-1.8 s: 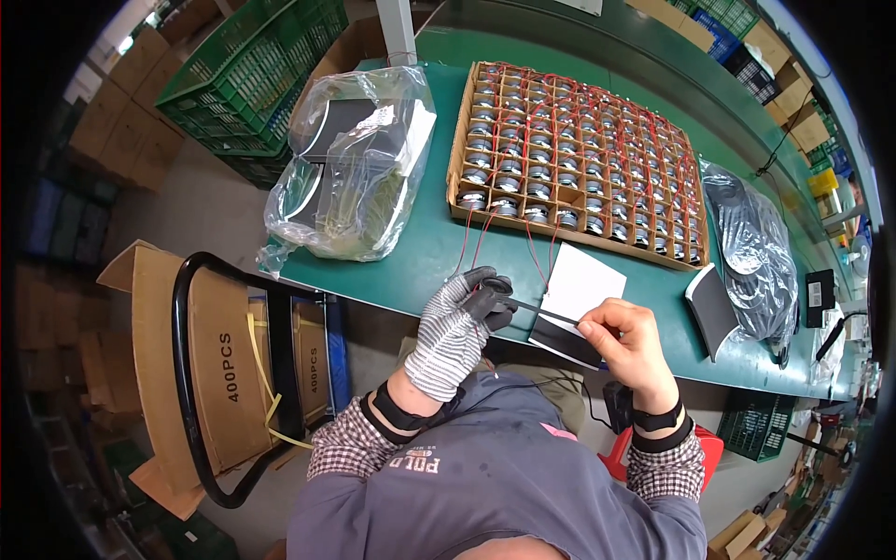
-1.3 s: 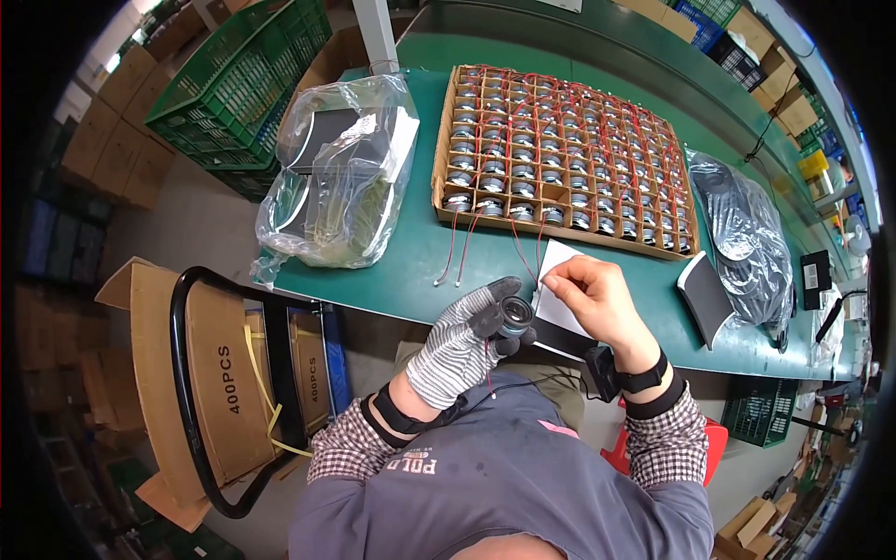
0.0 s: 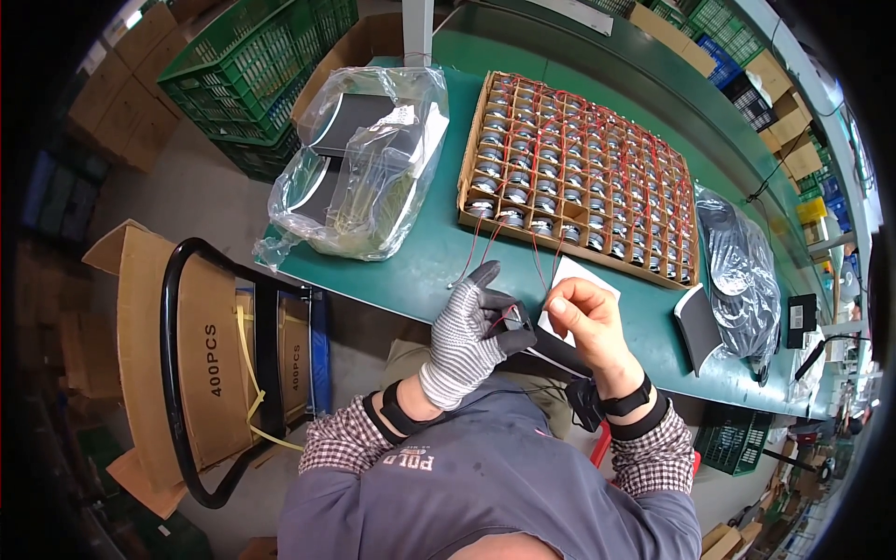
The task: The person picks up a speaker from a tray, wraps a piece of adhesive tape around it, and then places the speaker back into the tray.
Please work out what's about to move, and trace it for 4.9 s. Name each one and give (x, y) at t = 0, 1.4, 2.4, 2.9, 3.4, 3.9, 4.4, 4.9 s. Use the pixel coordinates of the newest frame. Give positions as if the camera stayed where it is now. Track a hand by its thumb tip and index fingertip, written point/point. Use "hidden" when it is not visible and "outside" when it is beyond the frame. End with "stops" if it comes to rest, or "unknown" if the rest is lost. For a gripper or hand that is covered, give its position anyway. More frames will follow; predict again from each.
small round speaker with red wire: (515, 319) (536, 318) (581, 208) (572, 203) (574, 214) stops
small round speaker with red wire: (545, 204) (545, 204) (545, 204) (545, 204) (548, 205) (535, 254) (522, 309) (522, 358)
left hand: (531, 338)/(496, 267) (554, 326)/(522, 259) (561, 242)/(545, 214) (562, 251)/(553, 227) (534, 253)/(528, 228) (553, 275)/(530, 214) (507, 288)/(518, 278) (524, 341)/(532, 341)
right hand: (548, 306)/(542, 311) (550, 300)/(540, 258) (582, 221)/(580, 197) (575, 203)/(570, 183) (566, 196)/(573, 192) (565, 233)/(571, 242) (556, 332)/(557, 333) (546, 336)/(549, 332)

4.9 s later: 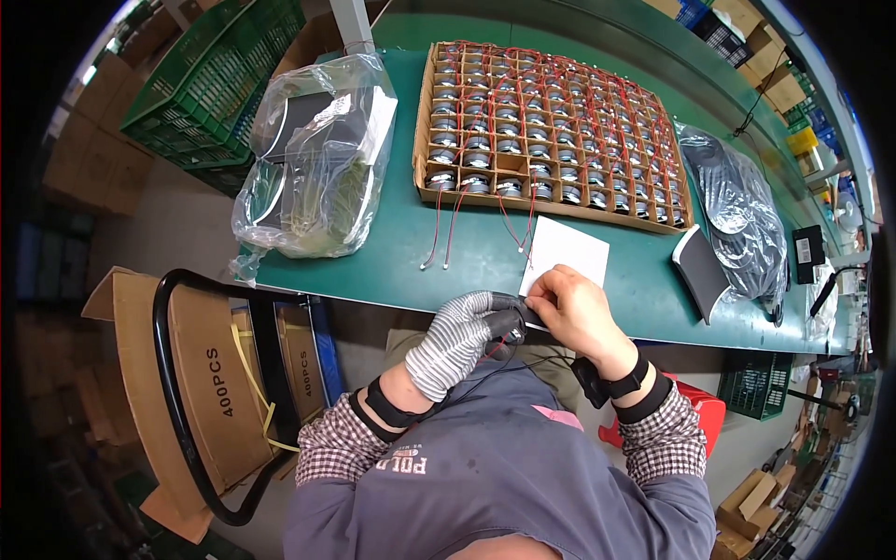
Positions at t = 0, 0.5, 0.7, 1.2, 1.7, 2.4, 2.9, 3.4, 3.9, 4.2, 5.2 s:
small round speaker with red wire: (510, 330) (514, 333) (509, 326) (504, 306) (497, 308) (484, 288) (473, 282) (461, 267) (495, 285) (500, 295) (498, 283)
black adhesive tape strip: hidden (609, 289) (657, 287) (523, 304) (515, 306) (518, 299) (517, 284) (510, 282) (524, 279) (509, 274) (497, 267)
left hand: (510, 312)/(520, 311) (515, 317)/(522, 311) (509, 309)/(518, 303) (497, 294)/(513, 284) (488, 290)/(504, 285) (501, 299)/(493, 269) (491, 299)/(459, 256) (455, 271)/(455, 249) (479, 284)/(491, 256) (494, 293)/(506, 263) (514, 302)/(515, 265)
right hand: (536, 303)/(538, 298) (633, 253)/(627, 257) (661, 245)/(656, 247) (526, 309)/(535, 313) (514, 306)/(524, 308) (537, 271)/(541, 281) (538, 303)/(564, 304) (559, 298)/(564, 296) (538, 257)/(545, 258) (503, 262)/(505, 260) (503, 280)/(482, 268)

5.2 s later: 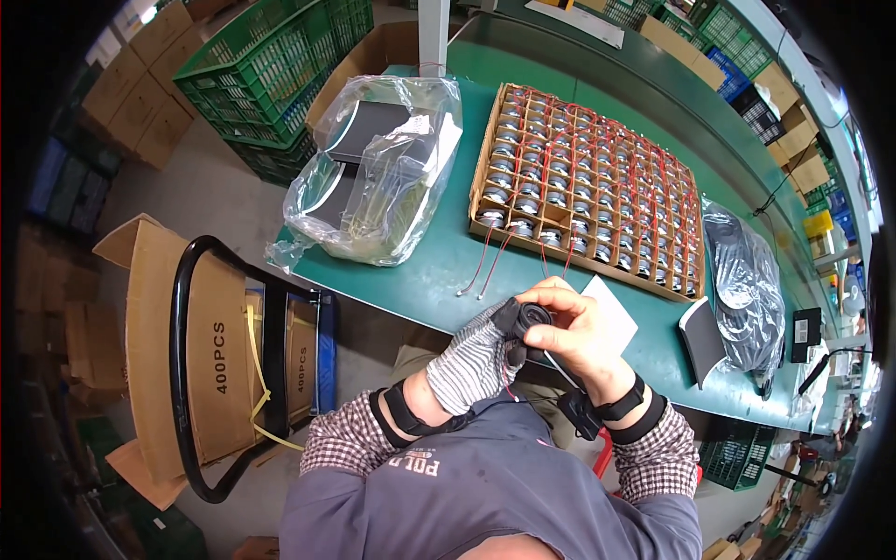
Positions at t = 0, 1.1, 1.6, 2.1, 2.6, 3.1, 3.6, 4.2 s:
small round speaker with red wire: (531, 322) (541, 279) (539, 252) (552, 208) (553, 213) stops
small round speaker with red wire: (528, 206) (528, 206) (528, 204) (657, 187) (653, 253) (597, 289) (553, 307) (543, 360)
left hand: (536, 342)/(544, 309) (534, 261)/(533, 248) (534, 235)/(537, 227) (572, 217)/(547, 203) (561, 227)/(548, 213) (601, 318)/(593, 268) (547, 309)/(546, 286) (546, 369)/(556, 349)
right hand: (537, 321)/(517, 306) (548, 195)/(539, 191) (545, 193)/(543, 187) (681, 176)/(680, 176) (674, 242)/(676, 242) (619, 283)/(623, 283) (563, 372)/(565, 358) (574, 342)/(577, 335)

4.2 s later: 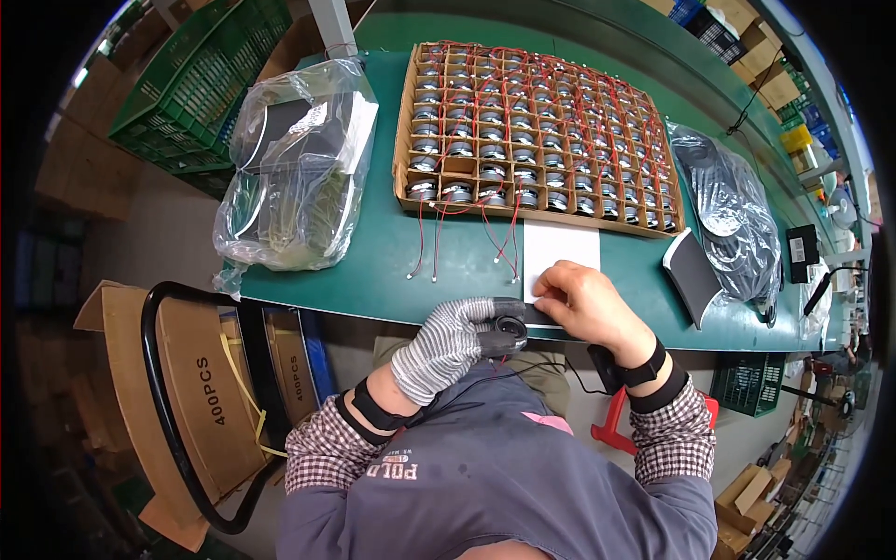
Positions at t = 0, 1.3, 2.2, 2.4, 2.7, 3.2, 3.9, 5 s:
small round speaker with red wire: (510, 332) (511, 339) (495, 317) (494, 317) (491, 315) (485, 307) (450, 294) (452, 291)
black adhesive tape strip: hidden hidden (514, 315) (510, 315) (507, 313) (500, 304) (498, 294) (495, 294)
left hand: (514, 341)/(524, 316) (528, 347)/(535, 321) (478, 294)/(500, 292) (479, 299)/(501, 295) (475, 299)/(499, 298) (490, 306)/(500, 297) (471, 307)/(435, 268) (430, 292)/(443, 268)
right hand: (546, 302)/(547, 294) (548, 301)/(555, 296) (521, 317)/(530, 320) (516, 316)/(523, 320) (511, 314)/(518, 317) (505, 311)/(514, 316) (533, 313)/(556, 312) (530, 295)/(534, 294)

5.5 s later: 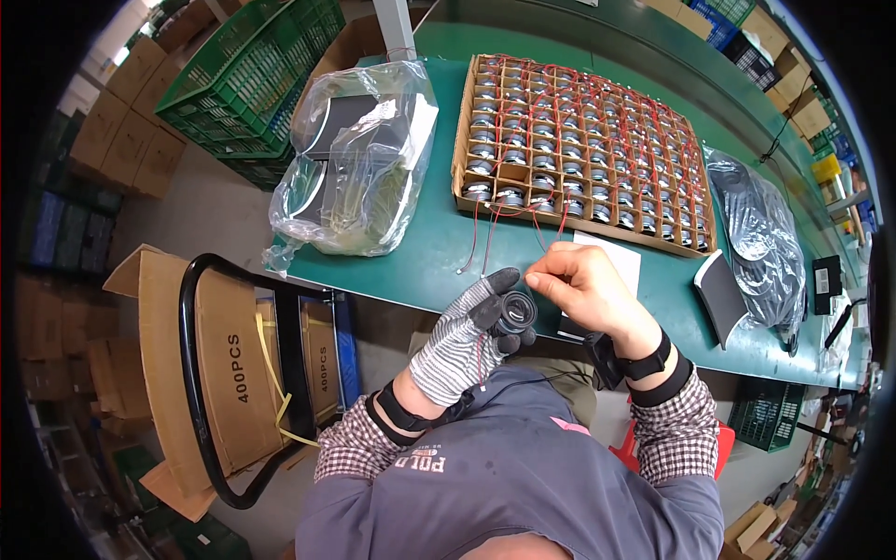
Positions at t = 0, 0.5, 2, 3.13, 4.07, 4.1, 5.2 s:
small round speaker with red wire: (515, 309) (515, 315) (521, 255) (513, 166) (512, 177) stops
small round speaker with red wire: (480, 167) (480, 167) (480, 167) (618, 119) (583, 239) (571, 243) (546, 343)
black adhesive tape strip: (532, 294) (511, 295) hidden hidden hidden hidden hidden
left hand: (494, 297)/(517, 280) (501, 298)/(526, 286) (510, 239)/(511, 221) (533, 176)/(503, 163) (576, 254)/(572, 218) (576, 261)/(571, 222) (554, 352)/(566, 329)
right hand: (534, 280)/(536, 278) (522, 293)/(517, 282) (520, 161)/(506, 146) (638, 98)/(640, 98) (602, 222)/(613, 219) (599, 228)/(609, 225) (575, 324)/(577, 320)

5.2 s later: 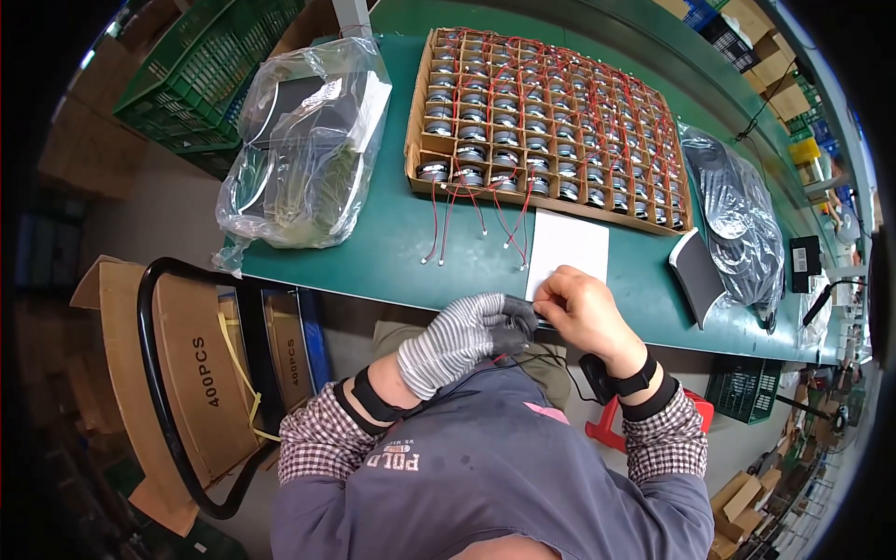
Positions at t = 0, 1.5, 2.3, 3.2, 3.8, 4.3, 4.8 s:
small round speaker with red wire: (514, 330) (499, 309) (492, 305) (472, 285) (452, 268) (466, 272) (484, 291)
black adhesive tape strip: hidden (516, 311) (507, 303) (519, 286) (510, 281) stops
left hand: (522, 340)/(534, 314) (488, 288)/(511, 293) (476, 280)/(496, 284) (494, 300)/(473, 256) (456, 275)/(446, 243) (447, 272)/(461, 249) (463, 283)/(483, 266)
right hand: (544, 307)/(546, 303) (521, 313)/(530, 316) (509, 307)/(519, 309) (555, 284)/(569, 288) (553, 309)/(568, 311) (547, 274)/(557, 277) (506, 252)/(520, 253)

